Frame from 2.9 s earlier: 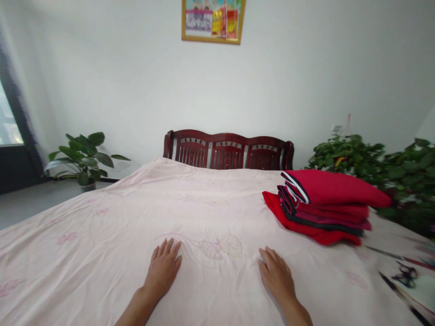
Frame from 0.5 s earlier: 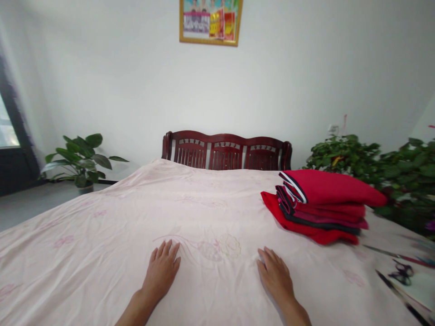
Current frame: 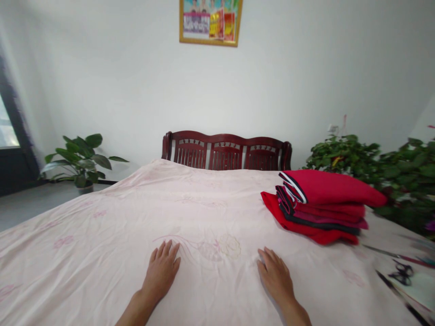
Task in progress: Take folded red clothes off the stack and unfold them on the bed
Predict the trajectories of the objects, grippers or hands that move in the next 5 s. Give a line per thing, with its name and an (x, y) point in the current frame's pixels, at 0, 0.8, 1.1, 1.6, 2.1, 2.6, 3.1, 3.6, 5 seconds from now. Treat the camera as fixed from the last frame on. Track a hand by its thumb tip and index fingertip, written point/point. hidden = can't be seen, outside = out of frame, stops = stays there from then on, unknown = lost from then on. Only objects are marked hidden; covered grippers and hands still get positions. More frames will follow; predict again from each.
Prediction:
red, navy and white track jacket: (330, 187) (330, 187) (330, 187) (330, 187) (330, 187) (280, 225) (265, 239) (244, 257) (215, 275)
left hand: (175, 258)/(178, 244) (175, 258)/(178, 244) (175, 258)/(178, 244) (175, 258)/(177, 245) (175, 258)/(177, 245) (176, 255)/(178, 243) (176, 256)/(179, 244) (167, 238)/(168, 229) (182, 239)/(173, 249)
right hand: (262, 260)/(259, 251) (262, 261)/(260, 251) (261, 261)/(259, 251) (300, 222)/(304, 219) (314, 194)/(323, 195) (233, 214)/(236, 215) unknown

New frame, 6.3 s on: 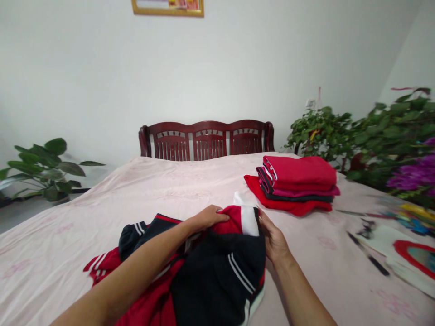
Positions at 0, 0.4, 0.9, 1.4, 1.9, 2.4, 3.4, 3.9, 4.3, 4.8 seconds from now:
red, navy and white track jacket: (194, 272) (170, 158) (135, 195) (77, 257) (70, 262) (76, 242) (61, 252) stops
red, navy and white track jacket: (300, 170) (300, 170) (300, 170) (300, 170) (300, 170) (300, 170) (300, 170) (300, 170) (296, 171) (231, 226)
left hand: (230, 216)/(224, 219) (113, 82)/(126, 83) unknown
right hand: (258, 216)/(253, 207) (254, 223)/(254, 217) (252, 226)/(253, 220) (252, 227)/(252, 219) (252, 227)/(251, 219) (250, 226)/(251, 219) (269, 212)/(270, 208) (298, 174)/(302, 176) (276, 167)/(279, 169) (217, 225)/(216, 222)

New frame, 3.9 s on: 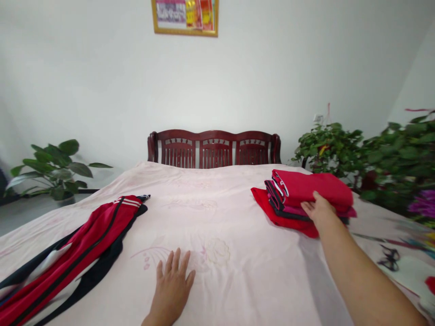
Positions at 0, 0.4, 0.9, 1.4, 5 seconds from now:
red, navy and white track jacket: (313, 187) (310, 189) (242, 246) (240, 246) (48, 265)
left hand: (190, 271)/(188, 253) (190, 270)/(188, 253) (183, 265)/(183, 249) (184, 264)/(184, 250) (131, 255)/(143, 232)
right hand: (311, 192)/(315, 194) (288, 184)/(291, 185) (226, 242)/(225, 239) (253, 237)/(254, 235) unknown

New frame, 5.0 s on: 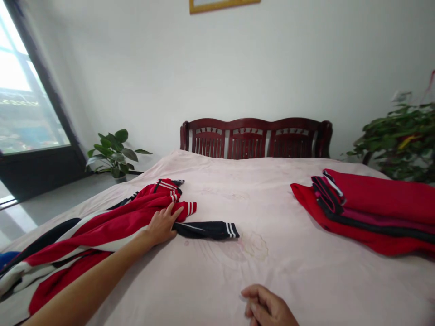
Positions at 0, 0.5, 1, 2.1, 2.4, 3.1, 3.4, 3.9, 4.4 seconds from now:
red, navy and white track jacket: (119, 226) (108, 224) (118, 221) stops
red, navy and white track jacket: (381, 196) (381, 196) (381, 196) (380, 203) (379, 207) (280, 243) (272, 244) (228, 283) (229, 278)
left hand: (174, 231)/(183, 213) (151, 189)/(146, 188) (199, 240)/(198, 227) (216, 251)/(216, 236) (216, 251)/(216, 236) (215, 249)/(215, 236) (211, 241)/(209, 227) (183, 237)/(178, 226) (231, 312)/(247, 289)

